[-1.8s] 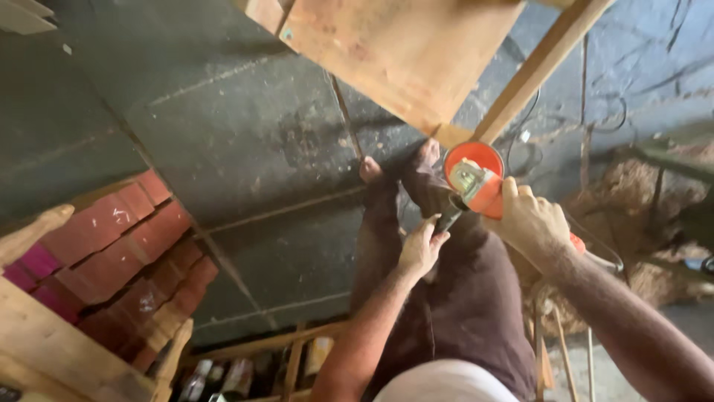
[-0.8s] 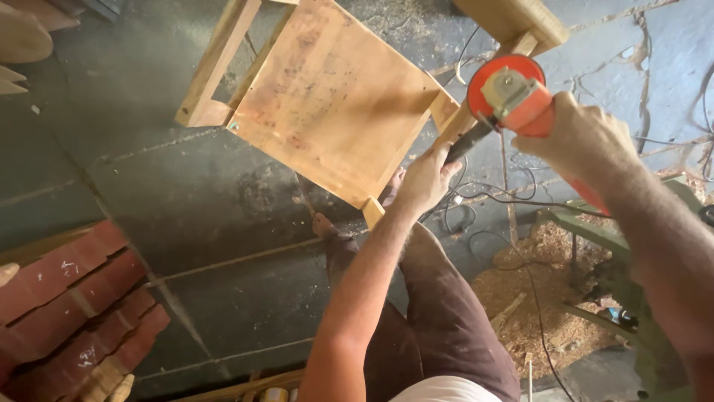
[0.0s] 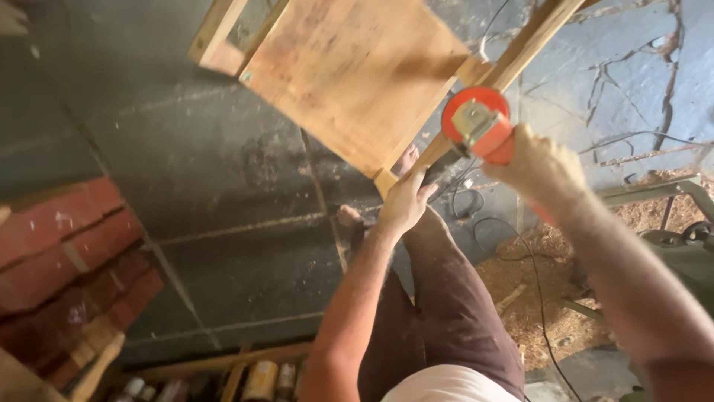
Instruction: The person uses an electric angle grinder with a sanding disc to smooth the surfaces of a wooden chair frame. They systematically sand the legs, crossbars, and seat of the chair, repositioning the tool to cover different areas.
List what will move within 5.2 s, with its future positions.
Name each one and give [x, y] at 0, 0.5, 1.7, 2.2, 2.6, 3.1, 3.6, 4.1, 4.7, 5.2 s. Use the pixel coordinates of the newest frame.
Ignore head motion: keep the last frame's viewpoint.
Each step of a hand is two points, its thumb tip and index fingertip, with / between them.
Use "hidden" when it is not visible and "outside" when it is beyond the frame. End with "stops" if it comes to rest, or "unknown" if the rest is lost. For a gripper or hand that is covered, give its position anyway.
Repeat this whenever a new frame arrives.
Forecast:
orange angle grinder with sanding disc: [491, 137] [411, 229] [458, 161] [542, 64] [546, 25] [414, 151] [361, 225] [374, 222] [458, 120] [462, 108]
left hand: [435, 183]/[425, 164] [380, 264]/[372, 247] [401, 192]/[395, 172] [449, 100]/[446, 75] [456, 93]/[451, 78] [380, 206]/[381, 198] [338, 260]/[331, 244] [342, 247]/[337, 232] [386, 146]/[384, 125] [387, 141]/[385, 118]
right hand: [483, 170]/[518, 146] [408, 258]/[430, 236] [450, 188]/[483, 164] [520, 98]/[565, 79] [525, 69]/[578, 42] [413, 176]/[431, 159] [358, 254]/[376, 226] [368, 248]/[391, 224] [440, 152]/[478, 130] [443, 146]/[483, 129]

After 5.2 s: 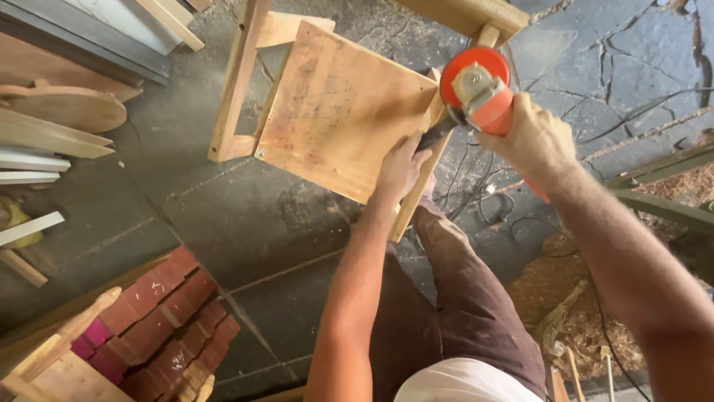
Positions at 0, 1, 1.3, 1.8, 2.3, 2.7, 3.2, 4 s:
orange angle grinder with sanding disc: [489, 104] [388, 326] [370, 317] [235, 239] [171, 205] [183, 154] [201, 42] [172, 62]
left hand: [427, 154]/[420, 135] [348, 342]/[347, 325] [335, 329]/[328, 313] [205, 262]/[196, 249] [133, 221]/[120, 208] [137, 167]/[125, 151] [148, 57]/[136, 35] [117, 74]/[107, 51]
right hand: [480, 141]/[515, 115] [382, 350]/[401, 328] [357, 342]/[377, 317] [225, 265]/[242, 238] [156, 223]/[187, 199] [161, 172]/[193, 154] [179, 65]/[214, 52] [146, 81]/[183, 65]

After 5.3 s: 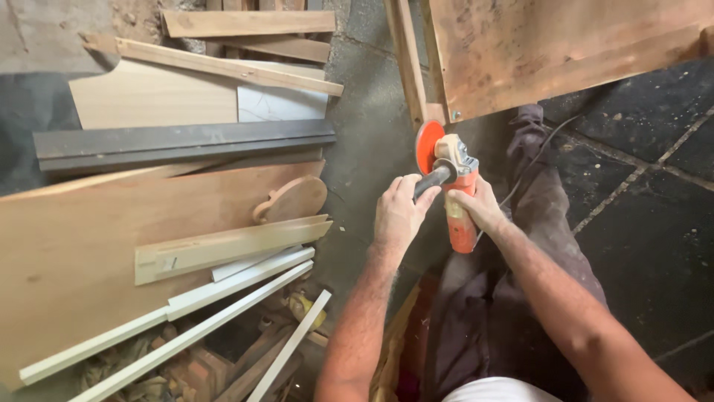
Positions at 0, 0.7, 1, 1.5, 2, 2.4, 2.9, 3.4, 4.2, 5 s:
orange angle grinder with sanding disc: [457, 176] [453, 24] outside outside [474, 197] [468, 243] [466, 149] outside [475, 181] [457, 47]
left hand: [437, 189]/[421, 177] [438, 13]/[412, 12] outside [394, 60]/[376, 53] [428, 232]/[417, 216] [429, 271]/[423, 255] [430, 191]/[421, 180] [383, 19]/[378, 17] [441, 218]/[431, 207] [437, 119]/[428, 107]
right hand: [451, 193]/[452, 176] [450, 59]/[443, 51] [439, 2]/outside [454, 37]/outside [473, 228]/[489, 193] [469, 274]/[484, 243] [469, 182]/[484, 139] outside [478, 209]/[487, 171] [457, 76]/[484, 34]

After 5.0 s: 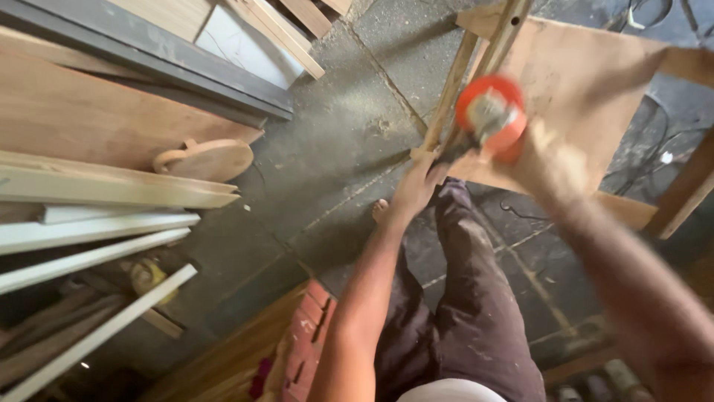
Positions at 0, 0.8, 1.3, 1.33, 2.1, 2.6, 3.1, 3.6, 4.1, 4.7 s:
orange angle grinder with sanding disc: [500, 127] [446, 232] [497, 221] [498, 222] [596, 130] [518, 232] [517, 223] [600, 77] [592, 55] [552, 103]
left hand: [443, 167]/[435, 150] [419, 265]/[413, 253] [467, 270]/[465, 260] [469, 270]/[468, 260] [550, 197]/[554, 198] [498, 294]/[502, 287] [494, 282]/[498, 276] [548, 152]/[547, 160] [517, 118]/[510, 96] [472, 130]/[467, 110]
right hand: [494, 151]/[531, 136] [451, 261]/[471, 233] [493, 258]/[518, 226] [496, 259]/[520, 226] [562, 188]/[581, 145] [535, 263]/[549, 222] [534, 253]/[553, 222] [614, 122]/[640, 90] [584, 103]/[613, 71] [535, 135]/[573, 107]

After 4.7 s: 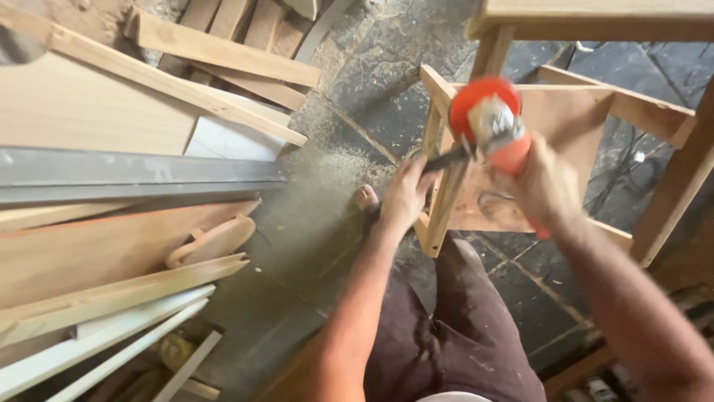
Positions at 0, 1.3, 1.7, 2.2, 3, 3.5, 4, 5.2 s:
orange angle grinder with sanding disc: [502, 140] [475, 137] [435, 250] [471, 108] [433, 228] [460, 89] [409, 273] [428, 172]
left hand: [434, 176]/[426, 157] [421, 157]/[408, 134] [417, 269]/[406, 247] [410, 149]/[388, 128] [395, 258]/[383, 245] [400, 138]/[387, 125] [377, 302]/[367, 290] [368, 200]/[355, 182]
right hand: [492, 175]/[522, 141] [454, 166]/[469, 139] [415, 267]/[422, 244] [458, 144]/[480, 114] [438, 248]/[452, 220] [458, 130]/[479, 92] [414, 296]/[428, 265] [413, 196]/[428, 164]

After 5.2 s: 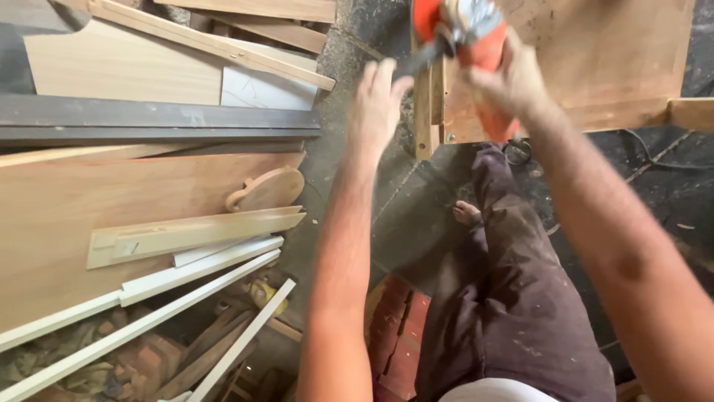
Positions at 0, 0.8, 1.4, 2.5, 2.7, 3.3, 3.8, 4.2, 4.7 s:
orange angle grinder with sanding disc: [477, 33] [444, 203] [453, 119] [433, 232] [431, 227] [458, 65] [476, 23] [456, 213] [454, 191]
left hand: [409, 85]/[392, 70] [408, 224]/[394, 209] [425, 138]/[408, 121] [390, 265]/[380, 251] [387, 260]/[377, 247] [396, 121]/[384, 108] [414, 59]/[397, 43] [424, 230]/[411, 217] [405, 220]/[394, 204]
right hand: [465, 73]/[480, 30] [432, 221]/[439, 199] [443, 148]/[440, 132] [429, 254]/[445, 223] [427, 250]/[445, 218] [457, 99]/[485, 62] [468, 62]/[474, 33] [449, 228]/[455, 212] [442, 213]/[454, 192]

